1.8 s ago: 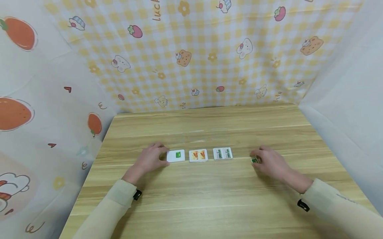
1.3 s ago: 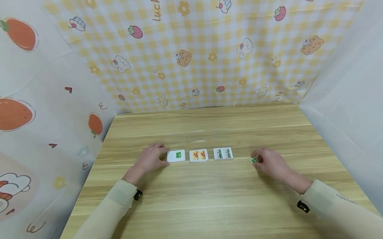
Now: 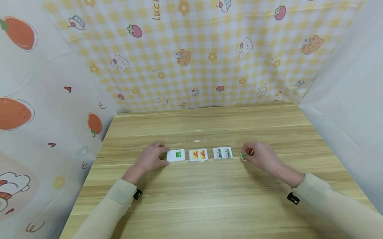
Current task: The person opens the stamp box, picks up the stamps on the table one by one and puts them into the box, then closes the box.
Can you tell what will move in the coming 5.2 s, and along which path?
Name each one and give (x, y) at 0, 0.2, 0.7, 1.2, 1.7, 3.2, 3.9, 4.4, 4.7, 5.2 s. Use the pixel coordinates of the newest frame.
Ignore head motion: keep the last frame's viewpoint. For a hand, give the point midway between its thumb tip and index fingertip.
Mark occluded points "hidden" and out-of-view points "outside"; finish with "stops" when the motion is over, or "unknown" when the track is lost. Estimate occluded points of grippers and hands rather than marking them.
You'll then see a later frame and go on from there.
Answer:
green stamp: (244, 157) (238, 155) (216, 146) (197, 145) (181, 146) (172, 155) stops
left hand: (167, 158) (167, 158) (167, 158) (167, 158) (167, 157) (166, 158) (167, 158) (167, 157) (166, 150) (165, 136)
right hand: (243, 157) (237, 155) (214, 146) (195, 144) (178, 146) (169, 151) (169, 147) (173, 143) (178, 139) (179, 132)

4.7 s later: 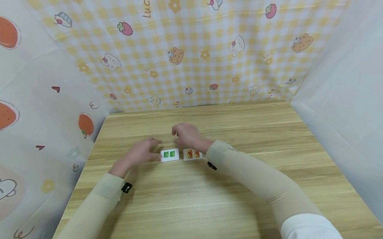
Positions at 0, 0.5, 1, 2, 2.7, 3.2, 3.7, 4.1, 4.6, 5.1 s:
clear plastic box lid: (170, 137) (170, 137) (170, 137) (170, 137) (171, 136) (170, 146) (170, 153) stops
left hand: (159, 150) (159, 136) (162, 136) (162, 137) (162, 138) (161, 147) (162, 155) stops
right hand: (171, 138) (173, 132) (173, 135) (174, 139) (175, 137) (174, 146) (174, 155) stops

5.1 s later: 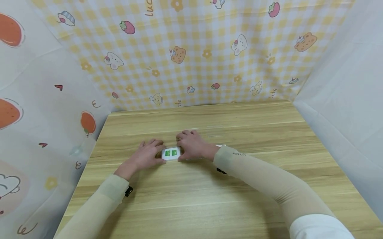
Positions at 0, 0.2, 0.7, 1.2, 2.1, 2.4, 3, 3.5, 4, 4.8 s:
left hand: (164, 155) (163, 155) (163, 155) (164, 153) (175, 136) (179, 133) (183, 135) stops
right hand: (175, 155) (175, 155) (176, 157) (176, 154) (188, 135) (193, 133) (196, 132) (196, 133) (195, 136) (195, 137)

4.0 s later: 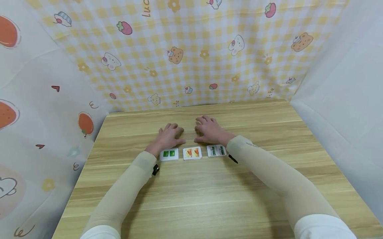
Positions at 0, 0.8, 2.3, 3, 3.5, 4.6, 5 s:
clear plastic box lid: (190, 135) (190, 137) (191, 153) stops
left hand: (182, 136) (181, 138) (183, 155) (183, 156) (183, 156) (183, 156) (186, 147)
right hand: (193, 136) (193, 137) (196, 154) (196, 156) (196, 155) (194, 154) (195, 149)

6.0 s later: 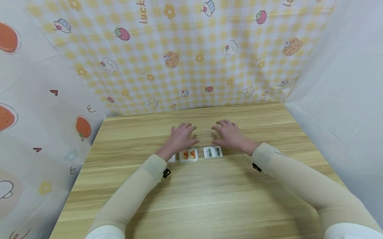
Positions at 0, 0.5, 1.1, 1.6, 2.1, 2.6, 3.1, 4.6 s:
clear plastic box lid: (208, 135) (209, 134) (209, 134) (209, 134) (209, 134) (209, 136) (209, 143) (213, 152)
left hand: (196, 134) (200, 133) (202, 134) (202, 135) (202, 135) (201, 137) (202, 144) (205, 154)
right hand: (210, 136) (214, 133) (213, 133) (214, 134) (213, 134) (213, 136) (214, 143) (217, 153)

